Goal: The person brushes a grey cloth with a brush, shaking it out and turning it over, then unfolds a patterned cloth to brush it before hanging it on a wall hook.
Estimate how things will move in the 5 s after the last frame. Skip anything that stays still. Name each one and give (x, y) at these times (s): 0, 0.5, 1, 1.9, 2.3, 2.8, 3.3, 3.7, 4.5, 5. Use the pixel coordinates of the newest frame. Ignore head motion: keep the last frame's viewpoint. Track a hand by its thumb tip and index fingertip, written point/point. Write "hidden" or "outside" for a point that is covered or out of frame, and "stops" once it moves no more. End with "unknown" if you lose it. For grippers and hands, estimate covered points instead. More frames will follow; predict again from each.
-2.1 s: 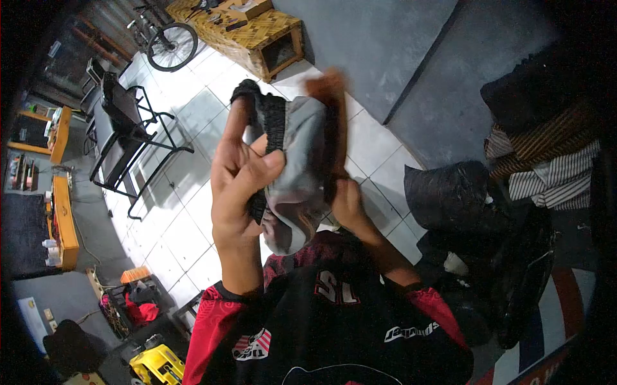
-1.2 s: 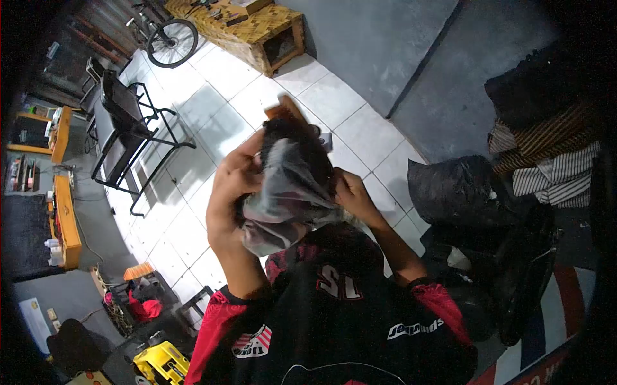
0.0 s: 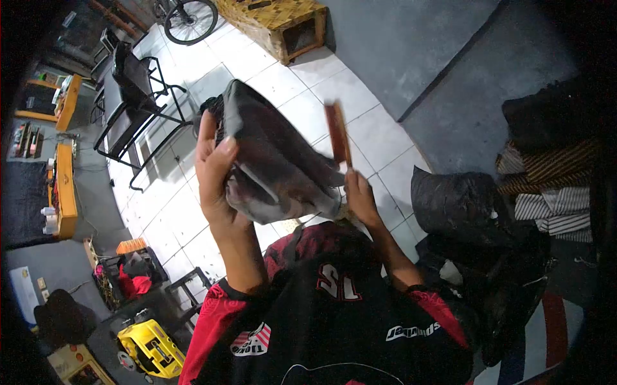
grey patterned barber cape with black collar: (273, 156) (219, 149) (290, 137) (282, 138) (225, 151) (238, 141) (284, 134) (240, 139) (270, 144) (215, 155)
wooden brush with brown bristles: (338, 138) (330, 200) (316, 100) (334, 161) (337, 175) (315, 203) (345, 109) (333, 215) (340, 216) (338, 188)
left hand: (224, 160)/(222, 118) (188, 161)/(173, 115) (263, 141)/(227, 72) (257, 132)/(208, 71) (166, 141)/(137, 103) (191, 128)/(154, 80) (260, 114)/(215, 75) (183, 105)/(144, 80) (211, 87)/(177, 77) (267, 73)/(173, 101)
right hand: (350, 173)/(348, 187) (342, 214)/(344, 207) (318, 178)/(310, 184) (306, 204)/(309, 201) (348, 196)/(353, 195) (326, 209)/(323, 204) (342, 176)/(331, 186) (348, 225)/(351, 223) (352, 218)/(357, 217) (317, 200)/(315, 205)

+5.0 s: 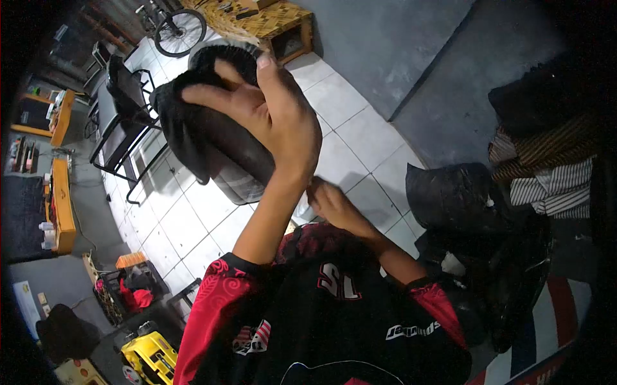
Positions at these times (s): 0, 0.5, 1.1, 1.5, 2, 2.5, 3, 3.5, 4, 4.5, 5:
grey patterned barber cape with black collar: (222, 140) (205, 149) (278, 102) (319, 93) (283, 126) (291, 109) (325, 127) (311, 132) (323, 117) (329, 133) (332, 135)
wooden brush with brown bristles: (335, 186) (329, 140) (343, 214) (343, 107) (349, 172) (356, 149) (367, 111) (351, 179) (359, 158) (369, 130) (348, 183)
left hand: (270, 63)/(181, 92) (236, 60)/(154, 99) (236, 53)/(153, 59) (325, 82)/(238, 34) (232, 100)/(197, 47) (246, 76)/(201, 24) (278, 120)/(258, 59) (243, 117)/(239, 72) (262, 97)/(233, 52) (288, 126)/(255, 62) (277, 128)/(241, 54)
right hand: (316, 193)/(314, 199) (352, 171)/(348, 183) (356, 218)/(357, 212) (324, 172)/(324, 171) (357, 194)/(357, 200) (329, 202)/(329, 190) (352, 172)/(347, 168) (358, 204)/(358, 201) (325, 195)/(332, 187) (373, 169)/(367, 176) (354, 201)/(355, 197)

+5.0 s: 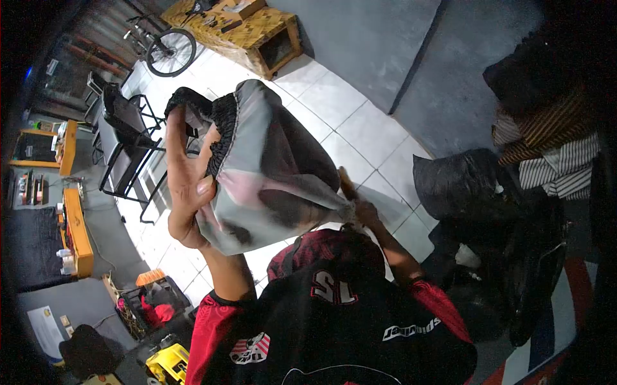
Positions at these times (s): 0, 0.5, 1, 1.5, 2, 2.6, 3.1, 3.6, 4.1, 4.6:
grey patterned barber cape with black collar: (270, 171) (295, 167) (269, 180) (266, 195) (269, 200) (270, 187) (235, 178) (259, 170) (218, 170) (211, 172)
wooden brush with brown bristles: (347, 187) (344, 175) (339, 160) (330, 197) (281, 184) (334, 159) (329, 196) (306, 136) (345, 188) (342, 197)
left hand: (200, 187)/(178, 107) (256, 188)/(219, 101) (226, 206)/(204, 168) (220, 210)/(201, 174) (253, 216)/(234, 161) (214, 173)/(203, 150) (234, 204)/(175, 143) (216, 144)/(212, 115) (210, 189)/(148, 155) (167, 171)/(143, 137)
right hand: (356, 205)/(356, 201) (320, 195)/(325, 179) (349, 195)/(351, 192) (338, 212)/(341, 207) (321, 213)/(318, 205) (348, 192)/(349, 194) (340, 215)/(341, 208) (312, 198)/(315, 190) (353, 204)/(353, 200) (313, 210)/(309, 196)

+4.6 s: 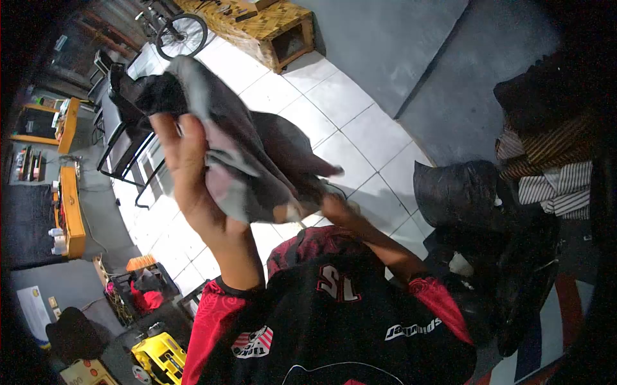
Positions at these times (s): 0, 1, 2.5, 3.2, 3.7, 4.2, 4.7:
grey patterned barber cape with black collar: (246, 154) (214, 155) (202, 133) (224, 129) (264, 151) (292, 203) (328, 193)
wooden brush with brown bristles: (347, 197) (341, 217) (307, 219) (292, 206) (305, 134) (304, 118) (364, 87)
left hand: (196, 147)/(170, 107) (148, 147)/(111, 118) (158, 108)/(109, 134) (167, 104)/(129, 117) (230, 136)/(176, 146) (268, 193)/(265, 170) (303, 190)/(297, 193)
right hand: (320, 207)/(317, 192) (342, 212)/(344, 206) (328, 221)/(334, 218) (312, 212)/(315, 213) (308, 197)/(319, 175) (308, 189)/(306, 193) (363, 150)/(360, 150)

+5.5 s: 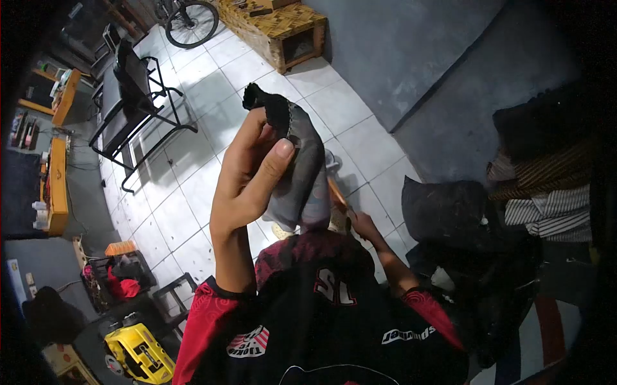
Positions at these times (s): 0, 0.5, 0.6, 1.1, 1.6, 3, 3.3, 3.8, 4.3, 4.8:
grey patterned barber cape with black collar: (301, 168) (227, 193) (210, 199) (208, 186) (199, 206) (332, 162) (337, 162) (320, 166) (339, 149) (324, 163)
wooden brush with brown bristles: (337, 196) (331, 178) (329, 173) (315, 135) (326, 217) hidden (364, 153) (344, 216) (357, 141) (352, 175)
left hand: (287, 140)/(292, 121) (215, 161)/(224, 137) (194, 174)/(204, 145) (212, 198)/(223, 168) (190, 194)/(206, 163) (319, 147)/(306, 92) (339, 176)/(322, 121) (314, 182)/(278, 104) (353, 171)/(333, 107) (314, 136)/(286, 87)
right hand: (350, 207)/(352, 219) (305, 210)/(306, 208) (319, 221)/(324, 219) (302, 183)/(289, 202) (323, 214)/(331, 224) (346, 227)/(345, 223) (366, 200)/(361, 206) (346, 221)/(350, 221) (343, 205)/(341, 207) (361, 205)/(359, 204)

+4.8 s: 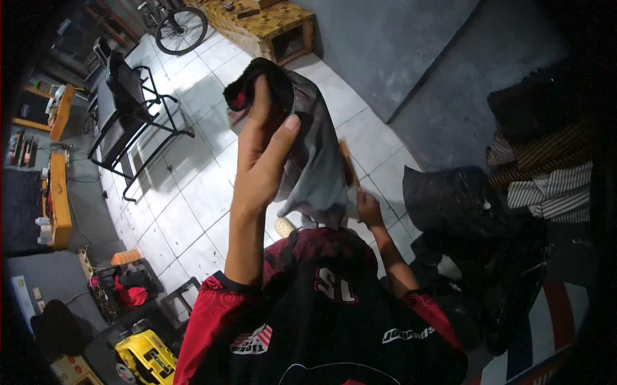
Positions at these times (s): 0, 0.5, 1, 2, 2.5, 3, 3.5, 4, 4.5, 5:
grey patterned barber cape with black collar: (308, 149) (277, 106) (272, 116) (239, 130) (288, 160) (282, 155) (307, 137) (316, 150) (261, 128) (290, 133)
wooden brush with brown bristles: (348, 166) (328, 200) (321, 116) (316, 197) (306, 117) (348, 195) (349, 167) (350, 126) (345, 116) (340, 105)
left hand: (295, 122)/(267, 79) (284, 115)/(278, 104) (295, 134)/(282, 125) (231, 134)/(203, 130) (275, 122)/(256, 98) (241, 112)/(227, 82) (296, 110)/(266, 61) (289, 118)/(280, 85) (152, 86)/(158, 53) (208, 67)/(201, 49)
right hand: (360, 196)/(357, 195) (334, 204)/(339, 206) (329, 179)/(324, 188) (329, 211)/(333, 206) (326, 179)/(326, 187) (359, 211)/(361, 213) (320, 208)/(321, 193) (365, 174)/(361, 179) (344, 221)/(347, 215) (334, 179)/(328, 181)

